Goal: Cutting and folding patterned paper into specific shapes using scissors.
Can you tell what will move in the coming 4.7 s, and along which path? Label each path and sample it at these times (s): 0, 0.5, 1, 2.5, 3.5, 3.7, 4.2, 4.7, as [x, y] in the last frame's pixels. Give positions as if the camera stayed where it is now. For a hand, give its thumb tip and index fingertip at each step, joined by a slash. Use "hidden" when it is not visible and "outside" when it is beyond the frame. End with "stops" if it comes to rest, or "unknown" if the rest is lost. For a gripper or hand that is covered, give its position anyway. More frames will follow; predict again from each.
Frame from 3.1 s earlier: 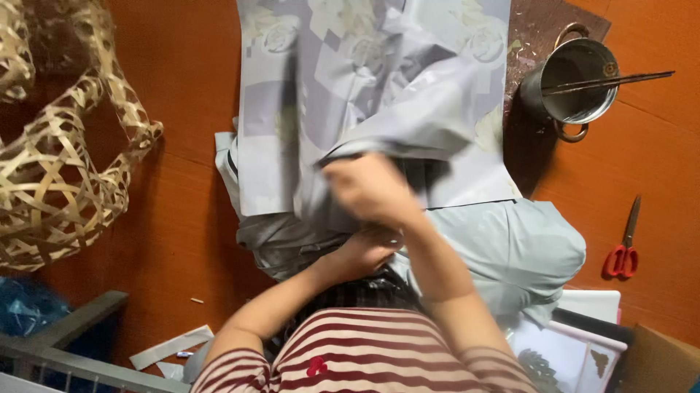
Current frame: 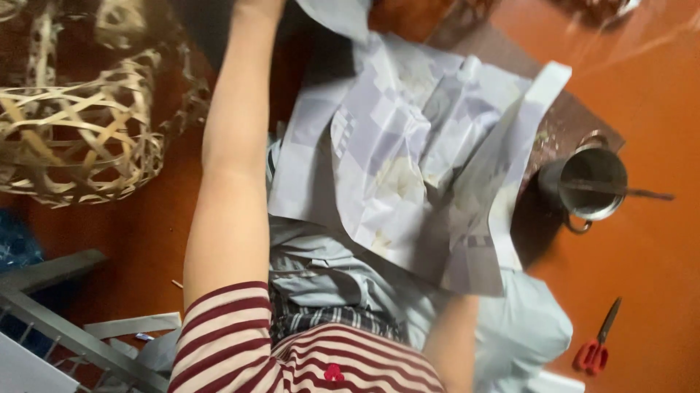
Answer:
crumpled lilac patterned paper sheet: [427, 164] [421, 149] [402, 151] [378, 140] [390, 133] [391, 124] [359, 100] [373, 106]
right hand: [487, 220]/[477, 213] [550, 238]/[546, 205] [493, 224]/[526, 200] [483, 218]/[496, 213] [486, 211]/[494, 214] [489, 184]/[488, 190] [422, 143]/[419, 143] [445, 190]/[459, 185]

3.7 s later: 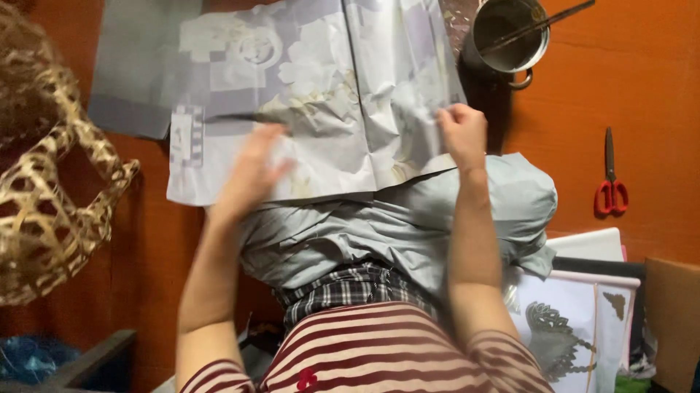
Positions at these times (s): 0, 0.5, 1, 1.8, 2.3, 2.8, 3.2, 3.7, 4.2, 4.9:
crumpled lilac patterned paper sheet: [317, 104] [269, 100] [291, 95] [343, 68] [331, 98] [277, 87] [195, 87] [230, 94] [291, 104] [321, 95]
left hand: [294, 165]/[285, 129] [382, 158]/[374, 141] [308, 137]/[328, 130] [376, 177]/[380, 140] [323, 101]/[326, 98] [173, 70]/[178, 67] [126, 117]/[122, 115] [254, 153]/[258, 141] [340, 189]/[341, 183] [327, 170]/[322, 159]
right hand: [438, 112]/[442, 117] [341, 112]/[341, 113] [407, 136]/[418, 124] [486, 110]/[464, 100] [404, 138]/[402, 143] [300, 193]/[295, 174] [344, 154]/[337, 147] [469, 144]/[469, 139] [416, 133]/[427, 88] [450, 107]/[446, 79]

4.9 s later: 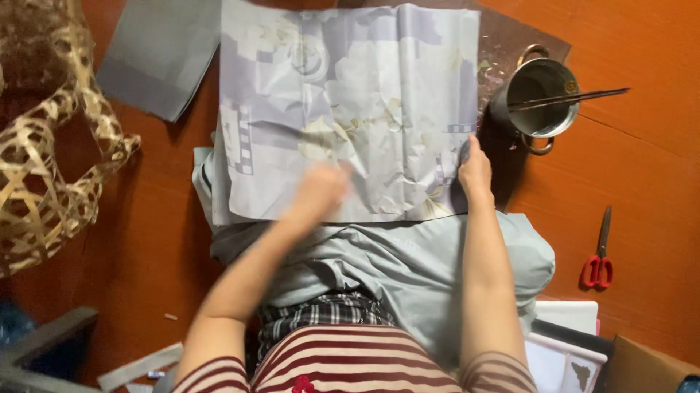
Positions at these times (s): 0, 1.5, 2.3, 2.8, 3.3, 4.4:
thick stack of patterned paper: [222, 196] [254, 137] [255, 132] [256, 129] [260, 128] [283, 145]
crumpled lilac patterned paper sheet: [350, 115] [319, 103] [319, 103] [319, 103] [319, 103] [372, 116]
left hand: [343, 189]/[341, 178] [255, 121]/[259, 120] [255, 123]/[260, 118] [257, 126]/[256, 125] [259, 128]/[257, 125] [236, 140]/[218, 113]
right hand: [469, 159]/[471, 133] [263, 131]/[265, 121] [268, 141]/[271, 129] [261, 143]/[270, 123] [263, 145]/[276, 130] [396, 169]/[409, 147]

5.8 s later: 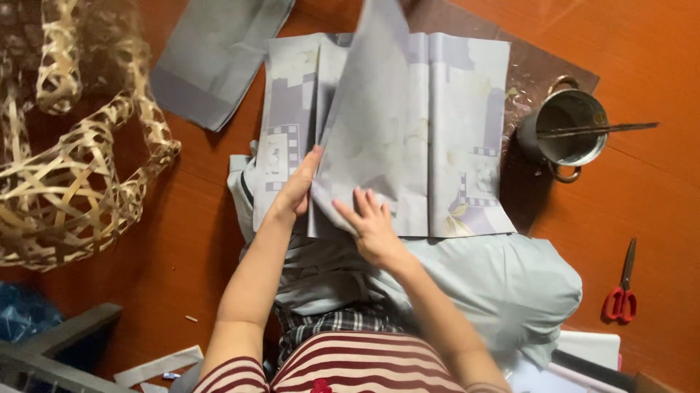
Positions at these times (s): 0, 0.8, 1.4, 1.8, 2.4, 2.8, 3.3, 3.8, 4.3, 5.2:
thick stack of patterned paper: [443, 136] [382, 127] [366, 146] [347, 159] [389, 153] [380, 149] [520, 148] [599, 187] [678, 337] outside
crumpled lilac patterned paper sheet: [366, 126] [215, 21] [285, 73] stops
left hand: [317, 148]/[335, 152] [136, 1]/[141, 16] [221, 136]/[227, 153] [243, 145]/[238, 133] [342, 144]/[340, 126] [308, 142]/[303, 133] [367, 141]/[361, 110] [551, 271]/[593, 242] [377, 333]/[387, 322] [303, 233]/[294, 240]
right hand: [365, 229]/[335, 202] [495, 193]/[510, 189] [464, 191]/[458, 188] [346, 222]/[350, 196] [363, 248]/[362, 250] [375, 202]/[382, 193] [444, 241]/[439, 206] [496, 293]/[511, 285] [641, 365]/[655, 382] [333, 326]/[317, 315]

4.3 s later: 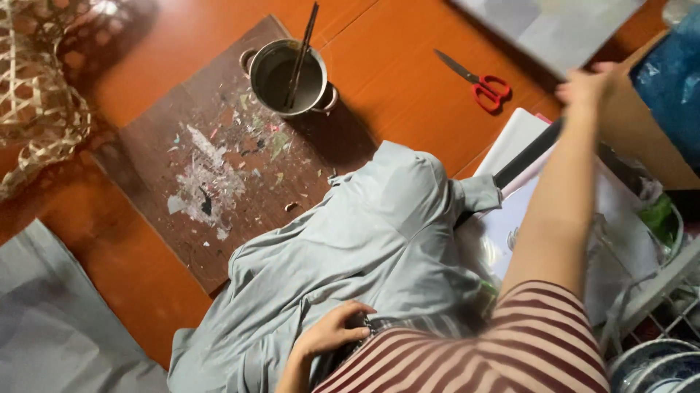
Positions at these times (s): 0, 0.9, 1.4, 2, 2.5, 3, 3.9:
metal pot with sticks in it: [289, 79] [289, 79] [289, 79] [289, 79] [289, 79] [289, 79] [319, 3]
thick stack of patterned paper: [552, 27] [392, 129] stops
crumpled lilac patterned paper sheet: [60, 322] [60, 322] [110, 385] [98, 312] [170, 222] [197, 217] [217, 155]
left hand: [368, 334]/[373, 312] [262, 340]/[268, 347] [190, 368]/[205, 382] [182, 288]/[162, 285] [280, 245]/[262, 231] [245, 239]/[240, 229] [227, 244]/[213, 234]
right hand: [571, 69]/[597, 62] [343, 366]/[336, 367] [339, 365]/[339, 370] [294, 302]/[283, 302] [280, 242]/[258, 227] [290, 194]/[274, 184] [361, 17]/[353, 21]

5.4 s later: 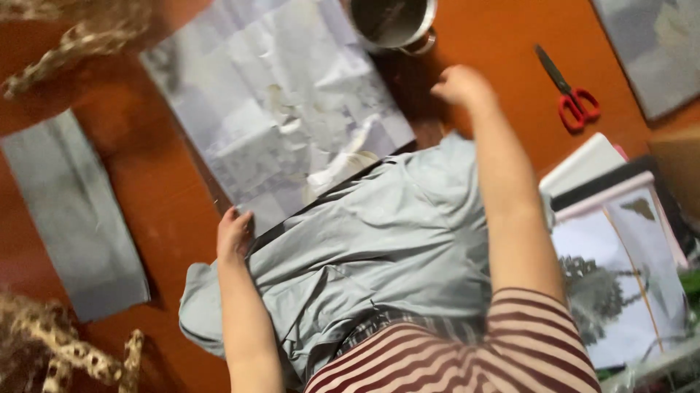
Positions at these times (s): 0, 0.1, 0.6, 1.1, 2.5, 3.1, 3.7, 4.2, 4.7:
red-handled scissors: [569, 95] [569, 95] [563, 99] [540, 130] [324, 241] [312, 220] [303, 191] [288, 171] [272, 146]
crumpled lilac patterned paper sheet: [279, 109] [275, 105] [280, 117] [283, 149] [275, 153] [266, 147] [257, 145] [251, 146] [247, 140]
left hand: [250, 208]/[246, 206] [245, 208]/[241, 202] [207, 200]/[219, 185] [278, 213]/[277, 210] [294, 208]/[292, 205] [290, 215]/[287, 211] [287, 232]/[277, 223] [279, 239]/[270, 230] [271, 237]/[263, 230]
right hand: [435, 90]/[443, 82] [479, 79]/[490, 73] [560, 114]/[578, 94] [526, 151]/[540, 133] [312, 240]/[315, 251] [300, 219]/[304, 235] [287, 187]/[293, 204] [273, 170]/[284, 188] [253, 142]/[265, 162]

